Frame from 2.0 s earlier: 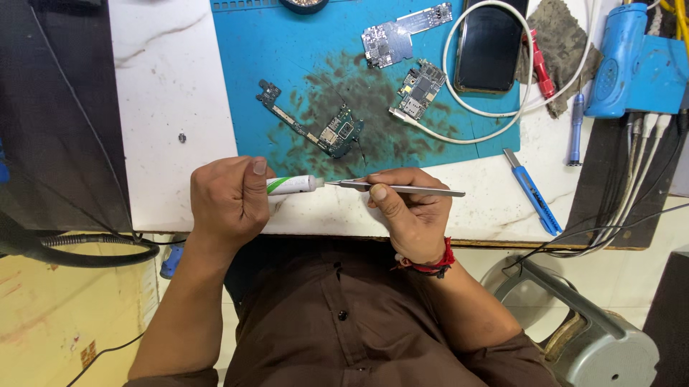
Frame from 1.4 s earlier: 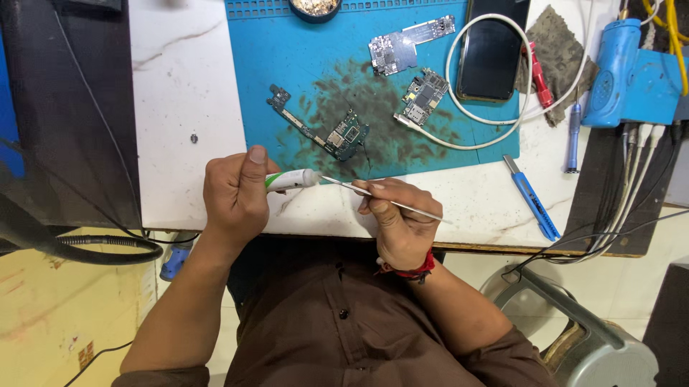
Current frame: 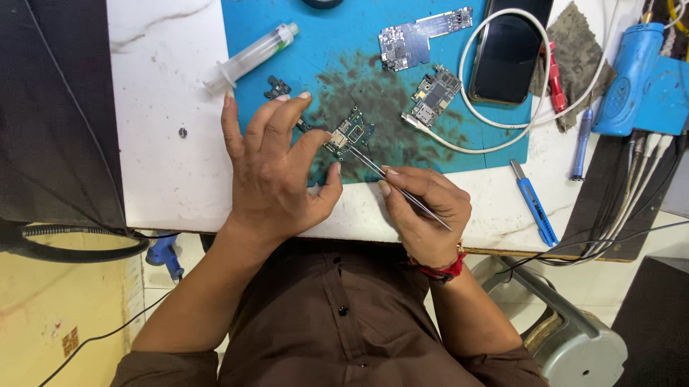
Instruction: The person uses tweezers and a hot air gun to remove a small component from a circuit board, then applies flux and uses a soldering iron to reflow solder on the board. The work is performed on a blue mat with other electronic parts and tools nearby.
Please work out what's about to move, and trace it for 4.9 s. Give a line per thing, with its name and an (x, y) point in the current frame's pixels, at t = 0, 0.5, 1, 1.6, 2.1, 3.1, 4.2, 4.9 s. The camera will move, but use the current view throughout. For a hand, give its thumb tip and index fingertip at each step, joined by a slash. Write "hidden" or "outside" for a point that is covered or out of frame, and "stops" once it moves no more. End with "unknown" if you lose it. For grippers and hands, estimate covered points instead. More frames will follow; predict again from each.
left hand: (337, 166)/(323, 141) (337, 164)/(321, 142) (336, 164)/(320, 142) (336, 163)/(320, 141) (335, 163)/(320, 140) (332, 162)/(317, 163) (337, 160)/(326, 162) (337, 162)/(325, 164)

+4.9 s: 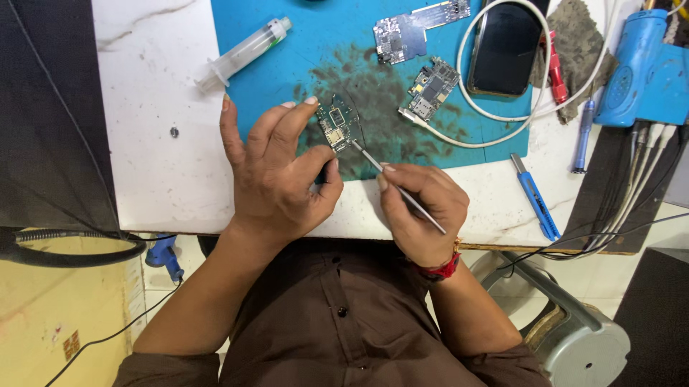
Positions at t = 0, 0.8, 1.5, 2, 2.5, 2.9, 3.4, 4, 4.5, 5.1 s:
metal tweezers: (398, 187) (391, 193) (386, 197) (389, 197) (387, 201) (384, 200) (391, 197) (422, 179) (408, 194) (423, 221)
left hand: (333, 161)/(321, 164) (334, 160)/(321, 164) (332, 160)/(323, 162) (335, 159)/(323, 163) (333, 159)/(322, 161) (333, 158)/(321, 162) (332, 160)/(320, 161) (338, 159)/(320, 162) (338, 161)/(319, 158) (353, 185)/(349, 159)
right hand: (385, 190)/(385, 177) (379, 189)/(381, 178) (377, 193)/(379, 181) (379, 191)/(381, 180) (375, 192)/(378, 182) (374, 191)/(376, 180) (379, 188)/(384, 179) (408, 171)/(417, 163) (398, 192)/(402, 178) (408, 218)/(407, 204)

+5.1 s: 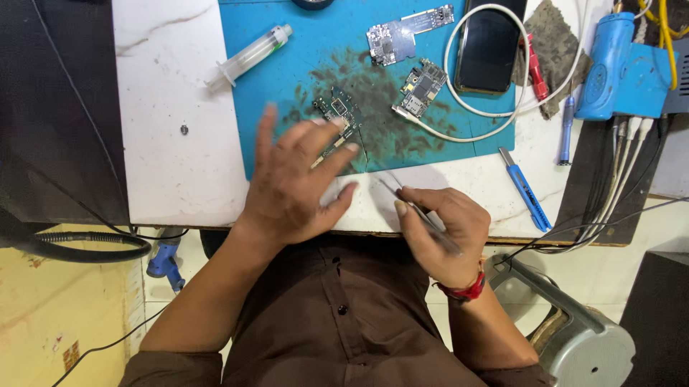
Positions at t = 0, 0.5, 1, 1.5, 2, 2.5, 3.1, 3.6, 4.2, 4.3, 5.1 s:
metal tweezers: (420, 215) (417, 217) (424, 196) (420, 166) (405, 173) stops
left hand: (353, 182)/(348, 156) (351, 208)/(347, 201) (348, 203)/(347, 192) (339, 173)/(314, 174) (336, 158)/(331, 152) stops
right hand: (405, 213)/(404, 198) (408, 223)/(404, 213) (430, 193)/(422, 182) (418, 168)/(423, 152) (395, 176)/(401, 160) (395, 174)/(402, 158) (394, 174)/(399, 159) (391, 175)/(397, 158) (393, 173)/(398, 158) (393, 173)/(397, 158) (393, 176)/(397, 163)

